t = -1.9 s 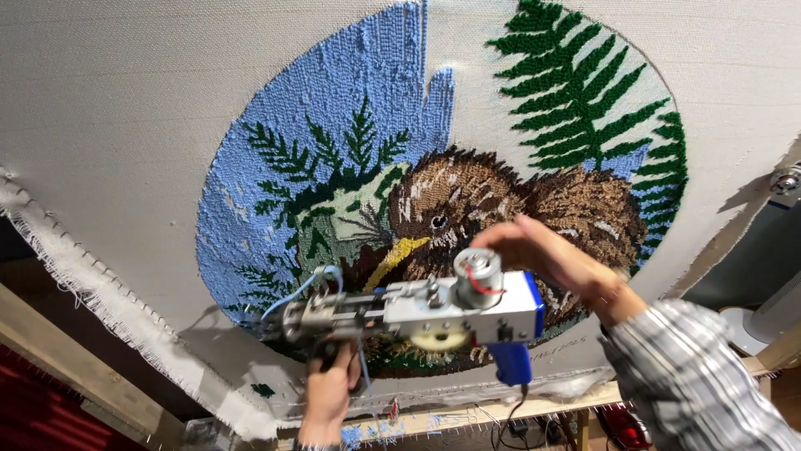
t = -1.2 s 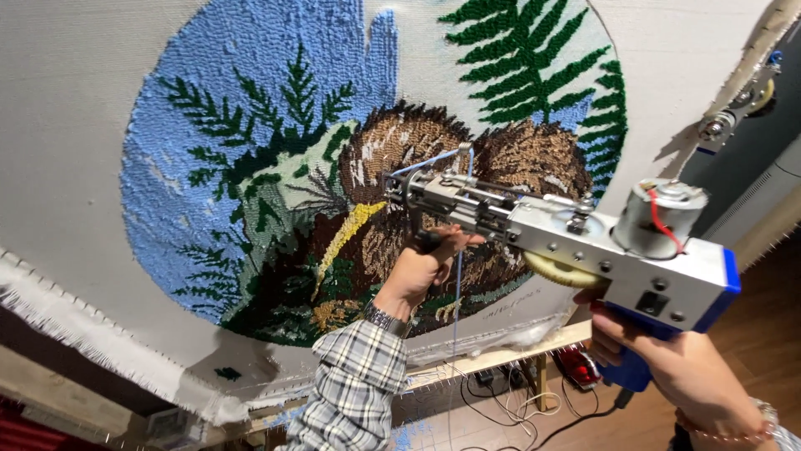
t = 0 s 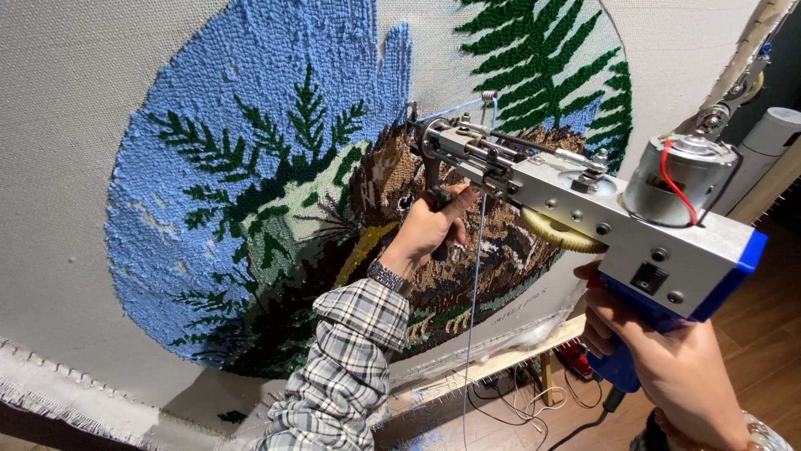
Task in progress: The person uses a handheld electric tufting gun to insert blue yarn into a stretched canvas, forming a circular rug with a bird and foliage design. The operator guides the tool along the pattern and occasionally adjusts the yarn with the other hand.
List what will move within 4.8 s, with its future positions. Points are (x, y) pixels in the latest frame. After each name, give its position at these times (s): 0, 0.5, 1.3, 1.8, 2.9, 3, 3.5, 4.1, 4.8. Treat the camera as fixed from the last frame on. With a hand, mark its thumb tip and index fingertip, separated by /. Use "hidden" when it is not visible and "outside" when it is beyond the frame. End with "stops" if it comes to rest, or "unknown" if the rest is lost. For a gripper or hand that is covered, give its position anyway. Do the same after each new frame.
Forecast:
silver and blue electric tufting gun: (577, 212) (522, 200) (531, 199) (538, 201) (547, 170) (547, 168) (547, 157) (555, 148) (598, 143)
strand of light blue yarn: (479, 236) (461, 216) (502, 188) stops
left hand: (470, 194)/(473, 187) (444, 179)/(443, 167) (434, 178)/(441, 191) (438, 171)/(445, 173) (438, 149)/(433, 182) (438, 145)/(434, 181) (438, 138)/(431, 172) (442, 123)/(436, 152) (470, 145)/(478, 127)
right hand: (599, 300)/(572, 275) (532, 287)/(530, 293) (555, 309)/(556, 272) (562, 309)/(565, 276) (548, 269)/(549, 259) (548, 268)/(543, 249) (544, 252)/(556, 254) (555, 259)/(548, 248) (595, 251)/(596, 245)

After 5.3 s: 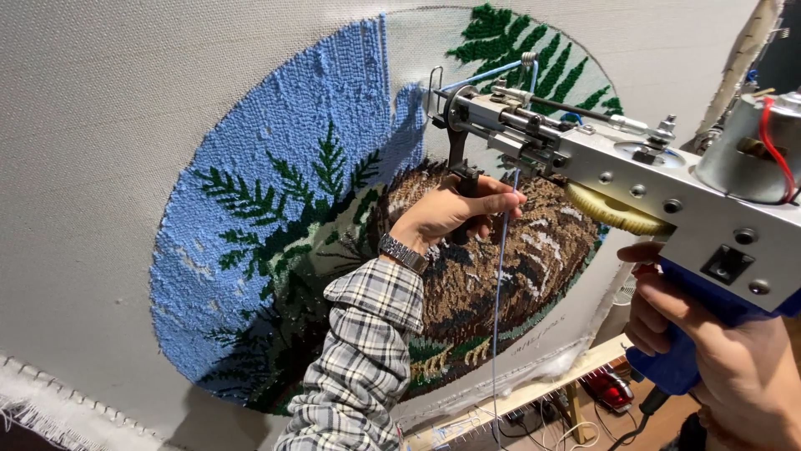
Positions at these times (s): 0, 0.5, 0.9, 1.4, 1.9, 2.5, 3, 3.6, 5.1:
silver and blue electric tufting gun: (636, 188) (645, 226) (592, 240) (566, 227) (527, 220) (543, 221) (543, 205) (561, 192) (662, 189)
strand of light blue yarn: (506, 223) (526, 259) (508, 266) (497, 255) (479, 236) (493, 233) (485, 226) (494, 208) (552, 227)
left hand: (513, 202)/(520, 201) (519, 242)/(529, 238) (504, 252)/(514, 245) (493, 239)/(501, 231) (471, 214)/(469, 212) (474, 207)/(468, 198) (472, 191)/(477, 194) (484, 175)/(490, 173) (535, 197)/(548, 193)
right hand: (645, 286)/(618, 252) (658, 333)/(633, 294) (615, 325)/(598, 304) (587, 311)/(584, 304) (544, 313)/(537, 296) (550, 308)/(549, 306) (548, 296)/(548, 280) (563, 282)/(557, 264) (667, 291)/(633, 269)

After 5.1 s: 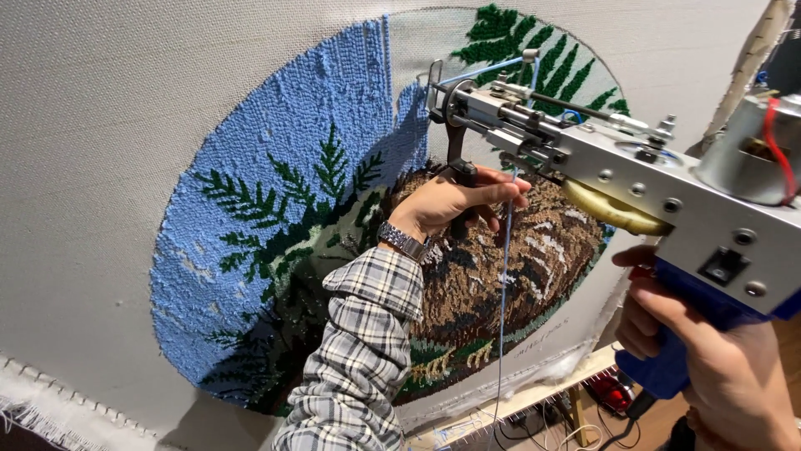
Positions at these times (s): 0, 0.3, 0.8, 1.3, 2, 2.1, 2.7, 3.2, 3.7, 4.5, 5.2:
silver and blue electric tufting gun: (636, 185) (664, 212) (576, 230) (557, 224) (510, 223) (513, 221) (514, 214) (532, 203) (538, 199) (547, 168) (592, 186)
strand of light blue yarn: (509, 219) (518, 227) (492, 252) (483, 251) (464, 238) (468, 237) (484, 246) (479, 222) (483, 217) (511, 210) (501, 216)
left hand: (511, 193)/(528, 190) (522, 207)/(539, 201) (492, 237)/(500, 232) (485, 237)/(493, 233) (455, 211)/(460, 205) (454, 207)/(461, 204) (457, 196)/(456, 198) (463, 185)/(468, 180) (463, 180)/(465, 173) (466, 156)/(472, 153) (490, 190)/(500, 190)
right hand: (639, 287)/(608, 265) (660, 313)/(630, 279) (586, 312)/(568, 293) (567, 304)/(555, 292) (525, 322)/(530, 296) (524, 319)/(530, 293) (523, 309)/(523, 296) (542, 299)/(531, 269) (541, 293)/(544, 269) (550, 273)/(558, 247) (595, 282)/(570, 251)

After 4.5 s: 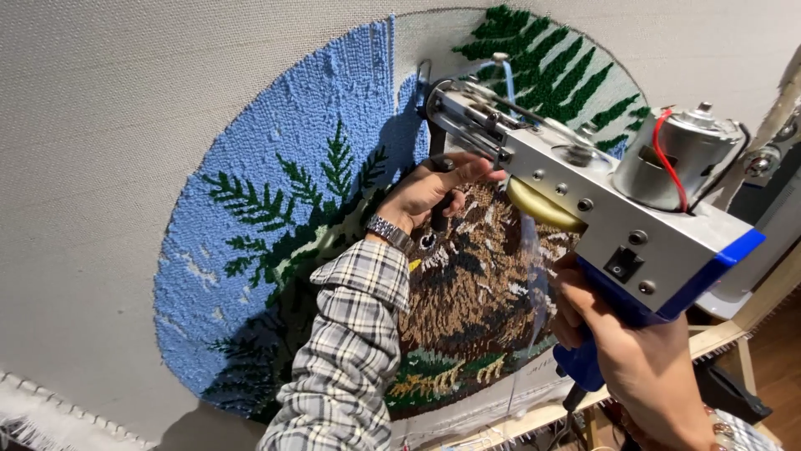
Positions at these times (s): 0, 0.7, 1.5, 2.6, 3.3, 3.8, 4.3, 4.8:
silver and blue electric tufting gun: (563, 184) (610, 203) (563, 277) (377, 311) (378, 307) (383, 315) (391, 317) (393, 320)
strand of light blue yarn: (526, 225) (511, 234) (457, 305) (303, 388) stops
left hand: (480, 171)/(486, 167) (504, 206)/(514, 205) (451, 269)/(458, 267) (291, 353)/(279, 355) (295, 352)/(288, 356) (296, 350)/(289, 363) (303, 352)/(290, 355) (302, 353)/(295, 360)
right hand: (568, 292)/(576, 265) (616, 302)/(588, 269) (596, 355)/(596, 337) (403, 123)/(399, 111) (420, 137)/(418, 139) (429, 120)/(433, 131) (417, 104)/(417, 105) (414, 110)/(418, 107)

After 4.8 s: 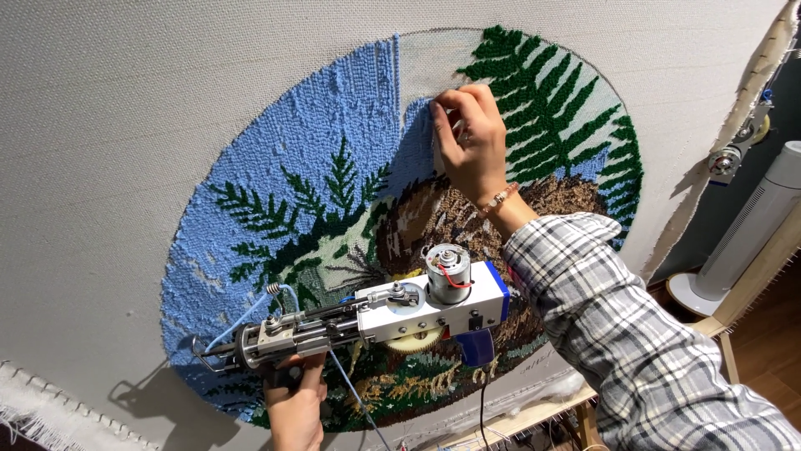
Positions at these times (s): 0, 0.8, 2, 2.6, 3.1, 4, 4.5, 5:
right hand: (437, 106)/(441, 103) (454, 102)/(449, 110) (433, 147)/(435, 141) (431, 153)/(436, 142) (431, 153)/(436, 148) (445, 172)/(443, 176) (423, 181)/(429, 167) (420, 186)/(429, 171)

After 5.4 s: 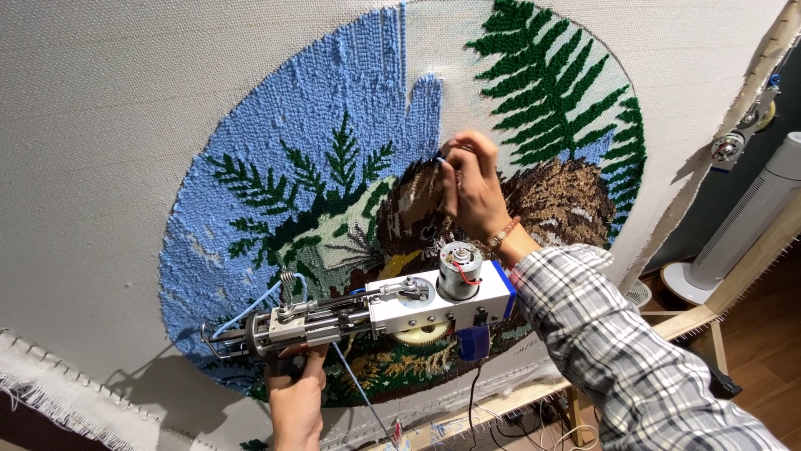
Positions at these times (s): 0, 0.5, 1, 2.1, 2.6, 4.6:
silver and blue electric tufting gun: (419, 309) (422, 312) (421, 312) (431, 309) (531, 295) (496, 327)
strand of light blue yarn: (353, 377) (353, 377) (353, 377) (353, 377) (353, 377) (460, 378)
left hand: (323, 343)/(311, 348) (323, 343)/(315, 349) (322, 342)/(313, 347) (334, 343)/(329, 336) (430, 295)/(417, 311) (420, 318)/(409, 336)
right hand: (445, 164)/(448, 162) (434, 162)/(440, 151) (438, 132)/(445, 124) (485, 198)/(465, 221) (518, 334)/(500, 353) (625, 212)/(573, 231)

